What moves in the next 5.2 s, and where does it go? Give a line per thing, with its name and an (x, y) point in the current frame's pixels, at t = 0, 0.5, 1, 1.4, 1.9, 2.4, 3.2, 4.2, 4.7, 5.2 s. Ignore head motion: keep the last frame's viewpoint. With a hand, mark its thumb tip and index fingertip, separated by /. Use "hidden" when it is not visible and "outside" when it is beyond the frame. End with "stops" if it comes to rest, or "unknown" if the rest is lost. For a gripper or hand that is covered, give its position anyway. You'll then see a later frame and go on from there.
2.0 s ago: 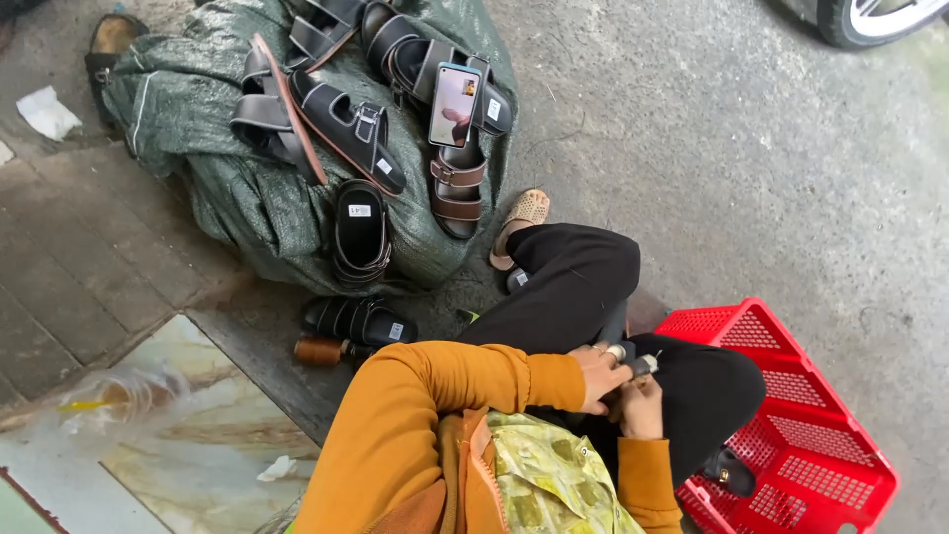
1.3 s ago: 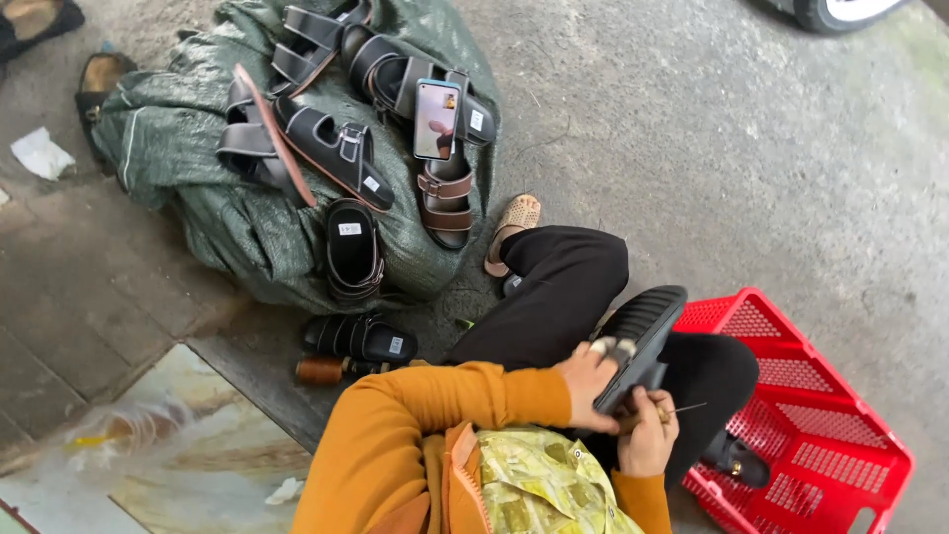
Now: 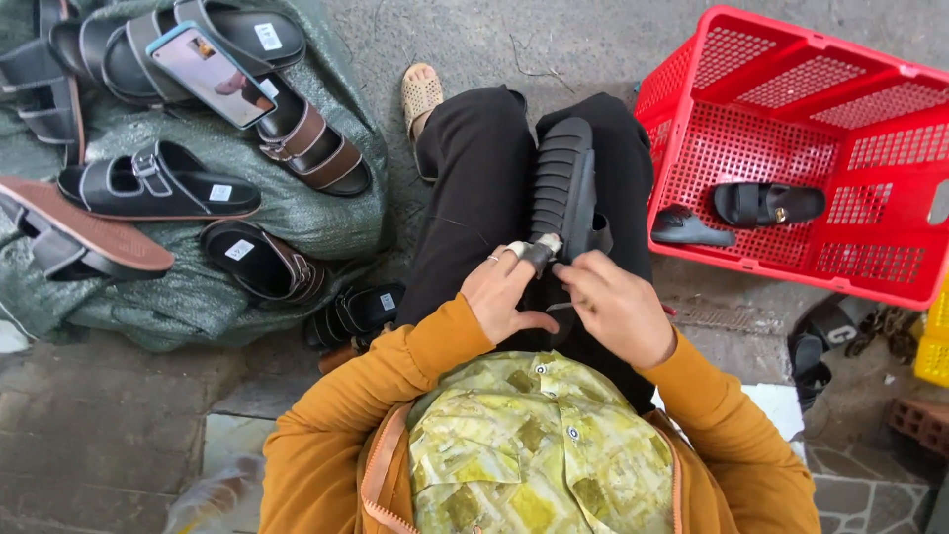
wooden-handled stitching awl: (622, 305) (606, 304) (607, 304) (607, 305) (602, 273) (593, 275) (605, 263) hidden hidden hidden
left hand: (562, 338)/(546, 255) (561, 334)/(553, 254) (548, 328)/(533, 247) (503, 296)/(477, 282) (518, 74)/(542, 106) (549, 300)/(547, 210) (545, 287)/(547, 212) (542, 292)/(535, 234) (536, 296)/(522, 287) (560, 271)/(553, 252)
right hand: (571, 285)/(560, 273) (572, 293)/(577, 263) outside (579, 315)/(583, 259) (570, 274)/(558, 265) (585, 289)/(564, 257) (593, 275)/(567, 249) (574, 283)/(557, 266) (562, 284)/(556, 259) (626, 293)/(602, 290)

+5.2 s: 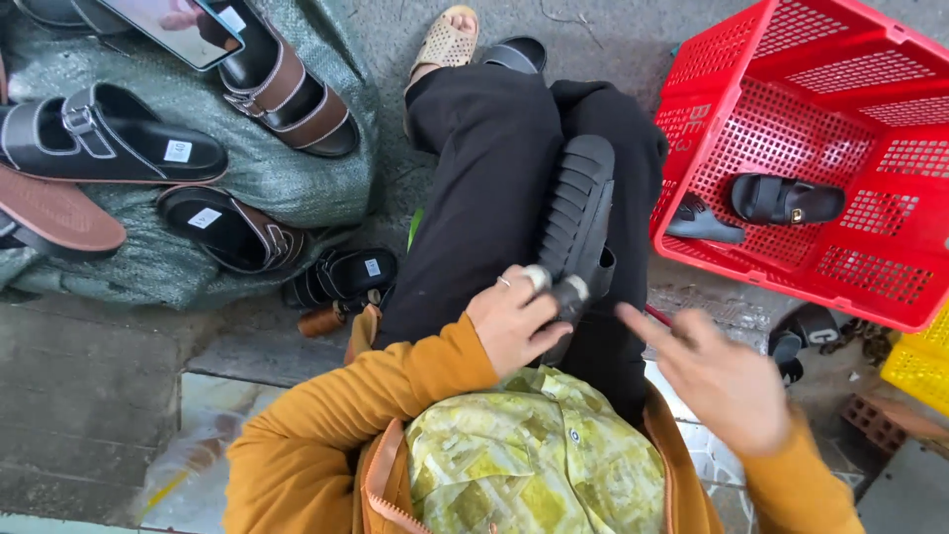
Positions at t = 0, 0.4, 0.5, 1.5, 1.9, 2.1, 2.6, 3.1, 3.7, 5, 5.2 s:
black slide sandal with ridged sole: (575, 237) (575, 243) (576, 240) (576, 248) (573, 239) (573, 241) (574, 240) (572, 237) (569, 248) (555, 270) (555, 265)
wooden-handled stitching awl: hidden (608, 346) (609, 343) (610, 318) hidden hidden hidden (609, 320) hidden (653, 314) (624, 317)
left hand: (571, 322)/(565, 300) (563, 346)/(549, 344) (565, 352)/(546, 336) (562, 295)/(563, 220) (549, 329)/(557, 237) (556, 327)/(534, 266) (550, 316)/(544, 253) (565, 337)/(549, 344) (554, 340)/(524, 278) (561, 330)/(565, 274) (555, 310)/(565, 267)
right hand: (639, 351)/(613, 344) (677, 349)/(677, 344) (887, 347)/(902, 337) (611, 326)/(580, 299) (581, 317)/(567, 293) (568, 311)/(570, 291) (614, 327)/(584, 300) (611, 330)/(609, 318) (747, 285)/(754, 308) (638, 316)/(648, 279) (618, 306)/(626, 275)

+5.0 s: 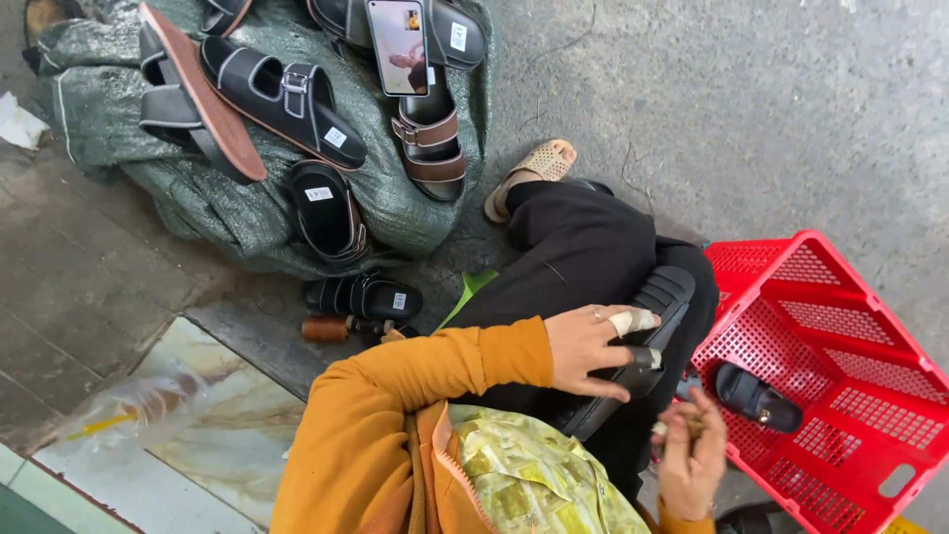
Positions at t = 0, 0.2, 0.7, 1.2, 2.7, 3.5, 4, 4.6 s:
black slide sandal with ridged sole: (638, 349) (635, 346) (648, 340) (690, 346) (712, 350) (670, 357) (666, 360) (649, 343)
wooden-handled stitching awl: (688, 421) (665, 413) hidden hidden hidden (691, 480) (678, 455) (667, 403)
left hand: (627, 397)/(646, 354) (624, 381)/(644, 349) (635, 375)/(639, 347) (650, 367)/(678, 343) (685, 381)/(692, 363) (640, 494)/(642, 467) (634, 436)/(668, 366) (616, 408)/(642, 327)
right hand: (676, 418)/(690, 391) (664, 402)/(676, 380) (755, 448)/(774, 440) (679, 466)/(678, 466) (722, 481)/(720, 476) (661, 451)/(670, 443) (663, 451)/(689, 418) (654, 409)/(648, 377)

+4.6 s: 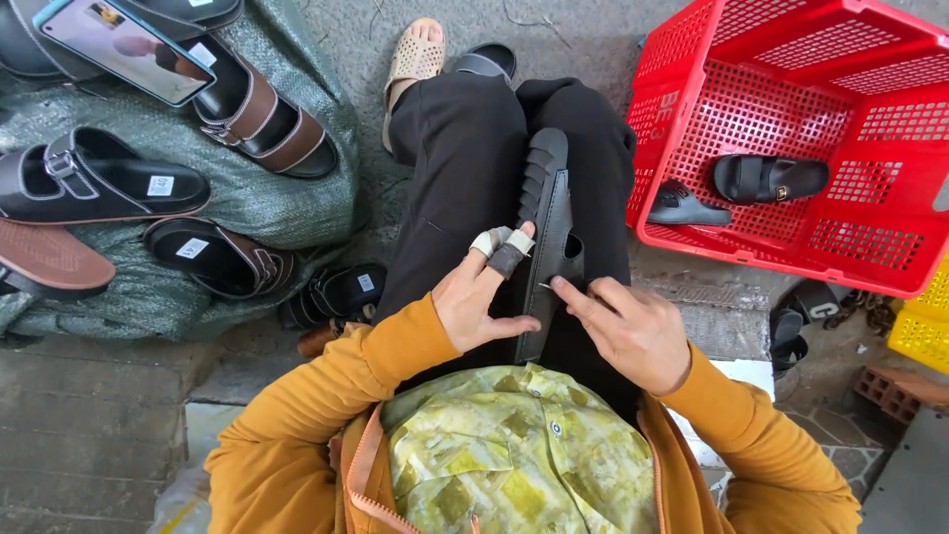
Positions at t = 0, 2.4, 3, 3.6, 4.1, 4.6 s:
wooden-handled stitching awl: (587, 298) hidden hidden (613, 318) (593, 286) (596, 297)
left hand: (540, 327)/(525, 230) (531, 311)/(519, 296) (539, 324)/(525, 320) (525, 168)/(543, 215) (539, 298)/(539, 200) (532, 303)/(504, 264)
right hand: (577, 310)/(556, 281) (829, 273)/(838, 243) (705, 319)/(676, 311) (587, 316)/(570, 300) (592, 295)/(560, 266) (553, 290)/(552, 266)

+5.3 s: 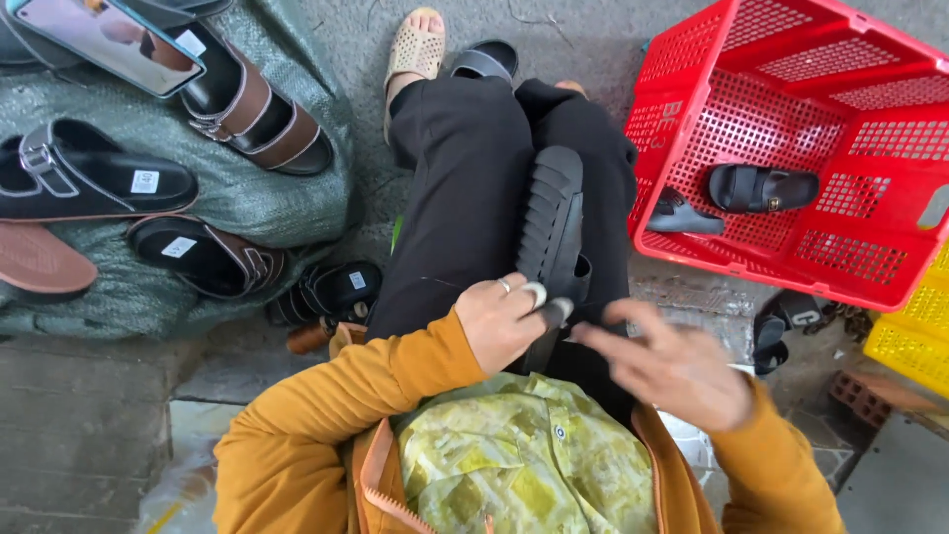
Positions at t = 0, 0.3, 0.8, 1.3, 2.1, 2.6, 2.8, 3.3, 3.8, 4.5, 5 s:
wooden-handled stitching awl: (605, 340) (597, 335) (585, 327) (616, 321) (597, 305) (563, 289) (565, 289) (578, 308) (591, 326) (625, 332) (601, 294)
left hand: (565, 314)/(537, 323) (547, 333)/(527, 340) (550, 329)/(526, 339) (535, 315)/(516, 315) (543, 322)/(550, 229) (543, 320)/(551, 226) (542, 315)/(524, 260) (536, 301)/(529, 271) (543, 336)/(524, 337) (538, 188)/(548, 223) (548, 307)/(551, 224)
right hand: (628, 349)/(593, 324) (676, 346)/(666, 328) (608, 339)/(594, 323) (586, 343)/(601, 281) (600, 316)/(569, 289) (574, 310)/(559, 284) (556, 301)/(563, 283) (592, 314)/(569, 287) (621, 326)/(614, 320) (598, 320)/(583, 305) (601, 306)/(570, 279)

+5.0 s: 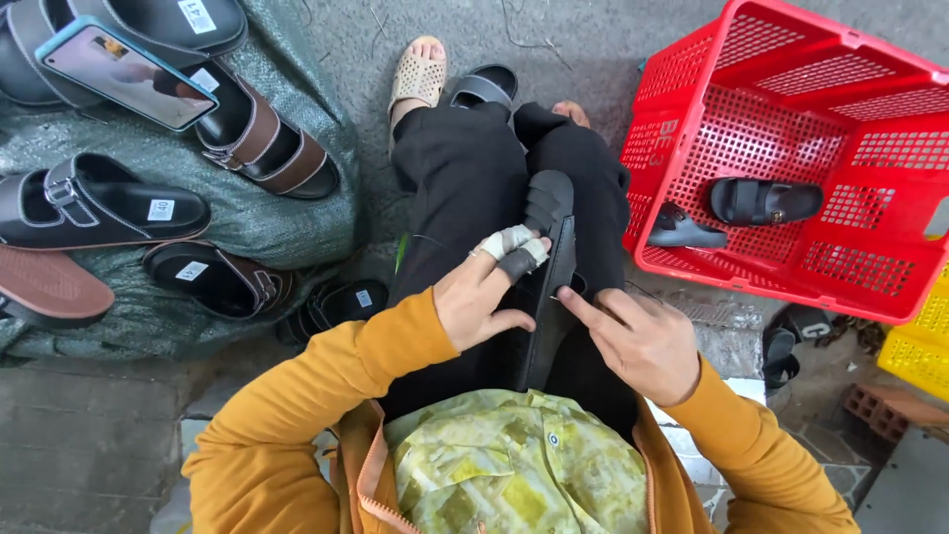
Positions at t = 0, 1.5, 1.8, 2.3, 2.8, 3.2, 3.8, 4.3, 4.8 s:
wooden-handled stitching awl: (596, 309) hidden (618, 328) (594, 309) (599, 300) (581, 299) (570, 303) (586, 299) (598, 317)
left hand: (544, 322)/(544, 241) (536, 340)/(522, 335) (535, 316)/(510, 299) (513, 107)/(516, 136) (549, 313)/(550, 232) (558, 322)/(536, 246) (547, 333)/(525, 264) (534, 298)/(531, 264) (555, 331)/(543, 333)
right hand: (597, 321)/(565, 294) (615, 348)/(617, 322) (582, 343)/(590, 279) (583, 310)/(569, 290) (597, 313)/(568, 286) (574, 308)/(571, 285) (574, 314)/(562, 291) (580, 315)/(568, 290) (614, 333)/(601, 317)

